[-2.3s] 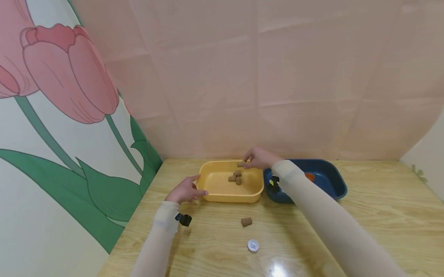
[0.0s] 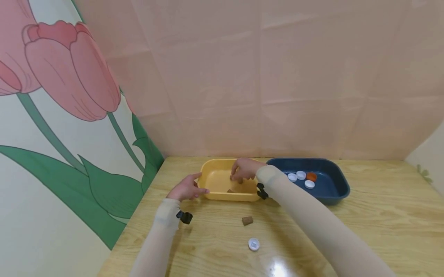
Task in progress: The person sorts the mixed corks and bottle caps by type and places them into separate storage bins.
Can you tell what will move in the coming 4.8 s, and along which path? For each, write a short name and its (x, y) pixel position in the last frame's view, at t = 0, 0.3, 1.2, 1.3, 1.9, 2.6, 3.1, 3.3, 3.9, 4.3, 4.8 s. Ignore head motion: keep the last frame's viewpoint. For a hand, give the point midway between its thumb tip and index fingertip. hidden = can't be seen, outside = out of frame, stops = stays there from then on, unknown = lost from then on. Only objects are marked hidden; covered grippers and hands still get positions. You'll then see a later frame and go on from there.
white bottle cap: (254, 244) (254, 244) (254, 244) (254, 244) (254, 244) (254, 244) (254, 246) (254, 246) (260, 242) (266, 235) (274, 221)
right hand: (240, 178) (242, 181) (260, 224) (263, 230) (266, 246) (262, 249) (261, 249) (261, 249) (267, 245) (273, 239) (282, 223)

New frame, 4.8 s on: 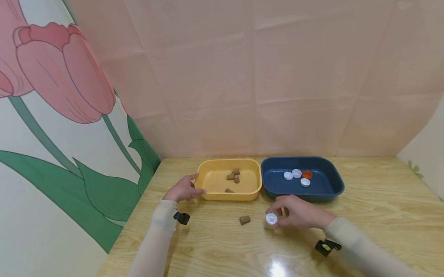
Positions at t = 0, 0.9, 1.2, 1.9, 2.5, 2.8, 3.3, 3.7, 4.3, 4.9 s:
white bottle cap: (271, 219) (284, 192) (288, 185) (291, 170) (286, 166) (284, 168) (282, 171) (279, 172) (280, 174) (279, 176)
right hand: (279, 222) (291, 195) (294, 187) (297, 172) (293, 168) (292, 170) (290, 173) stops

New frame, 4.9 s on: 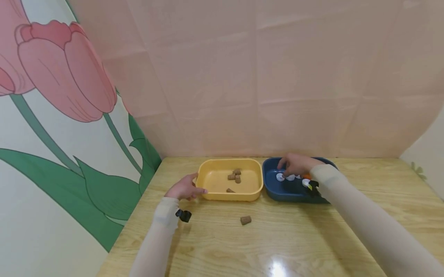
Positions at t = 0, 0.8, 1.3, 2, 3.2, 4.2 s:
right hand: (289, 174) (274, 192) (262, 215) (256, 223) (254, 228) (257, 215)

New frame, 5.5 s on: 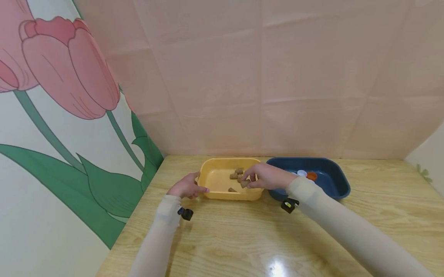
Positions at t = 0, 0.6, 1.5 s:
brown cork: (245, 183) (238, 172) (231, 169)
right hand: (252, 185) (246, 173) (238, 171)

